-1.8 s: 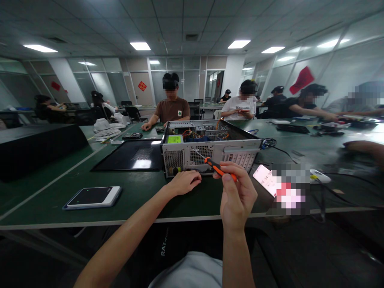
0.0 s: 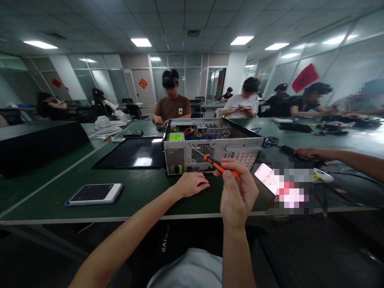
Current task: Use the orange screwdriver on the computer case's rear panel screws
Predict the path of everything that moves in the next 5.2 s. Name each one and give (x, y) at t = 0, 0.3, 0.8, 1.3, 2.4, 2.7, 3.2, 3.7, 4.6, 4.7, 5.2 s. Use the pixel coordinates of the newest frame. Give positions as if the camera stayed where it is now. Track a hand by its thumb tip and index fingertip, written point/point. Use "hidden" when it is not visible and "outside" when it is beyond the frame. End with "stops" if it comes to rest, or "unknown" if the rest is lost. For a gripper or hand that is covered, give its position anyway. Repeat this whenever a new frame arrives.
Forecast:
orange and black screwdriver: (215, 163) (216, 164) (217, 164) (222, 165) (187, 194) (185, 201) (184, 201) (186, 200) (187, 197) stops
left hand: (207, 184)/(208, 184) (206, 186)/(208, 185) (208, 187)/(210, 185) (196, 174)/(199, 173) (188, 180)/(179, 181) (188, 182)/(180, 183) (188, 182)/(179, 183) (188, 180)/(184, 179) (188, 176)/(204, 162) stops
right hand: (226, 170)/(223, 166) (228, 171)/(224, 167) (229, 171)/(224, 167) (232, 173)/(229, 169) (183, 204)/(180, 198) (177, 207)/(177, 199) (177, 208)/(177, 199) (180, 207)/(182, 205) (183, 205)/(183, 198) (184, 205)/(184, 198) (185, 206)/(181, 196)

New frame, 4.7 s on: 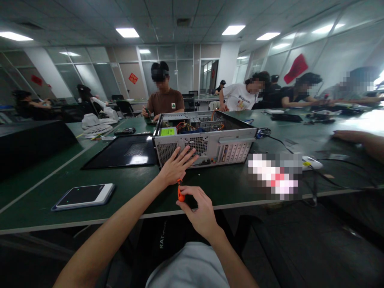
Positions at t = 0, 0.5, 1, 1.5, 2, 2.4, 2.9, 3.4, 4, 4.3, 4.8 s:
orange and black screwdriver: (181, 192) (181, 192) (181, 191) (182, 189) (181, 189) (182, 190) (183, 188) (185, 186) (212, 166) (216, 155) (201, 137)
left hand: (183, 171)/(198, 156) (183, 170)/(198, 155) (183, 170)/(197, 154) (183, 169)/(197, 155) (182, 169)/(197, 155) (182, 170)/(197, 155) (182, 169)/(197, 155) (182, 170)/(197, 155) (169, 159)/(176, 152) (168, 165)/(172, 166) (174, 178)/(176, 178)
right hand: (178, 200)/(178, 194) (180, 201)/(175, 192) (178, 200)/(176, 194) (180, 199)/(178, 194) (181, 198)/(176, 187) (179, 199)/(178, 190) (181, 198)/(175, 187) (183, 194)/(184, 187) (219, 171)/(222, 168) (214, 163)/(222, 153) (202, 139)/(203, 135)

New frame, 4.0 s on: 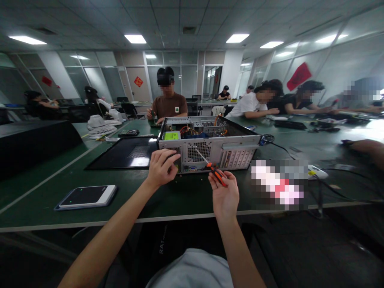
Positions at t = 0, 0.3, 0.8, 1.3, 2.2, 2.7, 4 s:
orange and black screwdriver: (215, 172) (219, 161) (206, 143) (202, 168) (194, 167) (198, 171) (174, 168)
small silver screw: hidden hidden hidden (189, 160) (175, 152) (175, 151) (164, 144)
left hand: (173, 164)/(180, 157) (171, 169)/(175, 170) (176, 182)/(178, 183) (189, 160)/(188, 162) (173, 145)/(171, 145) (172, 147)/(172, 147) (162, 146)/(166, 143)
right hand: (222, 177)/(225, 175) (218, 169)/(225, 160) (206, 145)/(207, 141) (203, 162)/(203, 158) (193, 169)/(189, 165) (195, 169)/(190, 165) (169, 179)/(171, 162)

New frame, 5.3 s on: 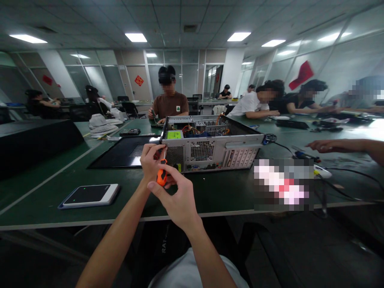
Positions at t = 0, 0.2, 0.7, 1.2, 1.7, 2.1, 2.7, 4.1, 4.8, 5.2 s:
orange and black screwdriver: (162, 174) (162, 173) (165, 169) (162, 167) (163, 168) (169, 172) (165, 169) (163, 170) (240, 165) (244, 171)
left hand: (166, 148)/(165, 147) (166, 149)/(165, 148) (154, 147)/(156, 140) (184, 132)/(180, 128) (187, 135)/(180, 131) (187, 135)/(180, 131) (188, 134)/(180, 131) (186, 135)/(179, 131) (187, 133)/(190, 133) (205, 181)/(207, 179)
right hand: (149, 184)/(156, 167) (149, 183)/(156, 167) (155, 180)/(162, 162) (159, 180)/(158, 166) (159, 181)/(163, 162) (156, 175)/(166, 168) (156, 177)/(164, 161) (154, 179)/(158, 168) (271, 161)/(247, 162) (272, 167)/(250, 169)

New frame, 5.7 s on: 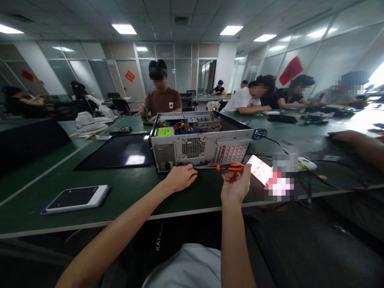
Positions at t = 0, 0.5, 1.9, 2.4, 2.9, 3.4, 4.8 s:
orange and black screwdriver: (228, 167) (230, 168) (223, 165) (225, 164) (217, 164) (214, 164) (203, 162)
small silver screw: hidden hidden hidden (190, 163) (182, 164) (180, 164) (174, 159)
left hand: (196, 176)/(197, 173) (194, 172)/(194, 174) (201, 195)/(204, 192) (188, 167)/(188, 166) (183, 165)/(182, 163) (181, 165)/(180, 163) (175, 159)/(173, 157)
right hand: (253, 161)/(233, 165) (256, 162)/(236, 165) (243, 163)/(227, 164) (248, 161)/(231, 162) (241, 159)/(223, 160) (238, 159)/(221, 159) (221, 159)/(211, 161)

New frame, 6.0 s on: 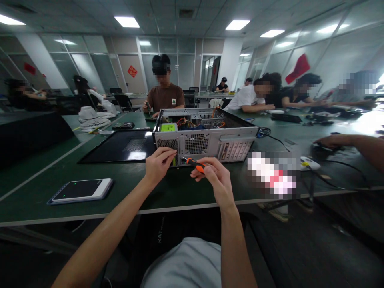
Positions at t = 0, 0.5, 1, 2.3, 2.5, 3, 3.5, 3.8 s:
orange and black screwdriver: (196, 165) (184, 183) (180, 189) (179, 190) (178, 190) (180, 189) stops
left hand: (174, 154)/(176, 152) (177, 162)/(181, 157) (175, 168)/(186, 157) (173, 119)/(166, 111) (179, 128)/(171, 122) (181, 129)/(175, 124) stops
right hand: (203, 166)/(198, 164) (177, 197)/(182, 182) (172, 203)/(177, 189) (171, 204)/(171, 191) (171, 204)/(172, 190) (172, 204)/(175, 193) (174, 196)/(175, 187) (169, 201)/(175, 187)

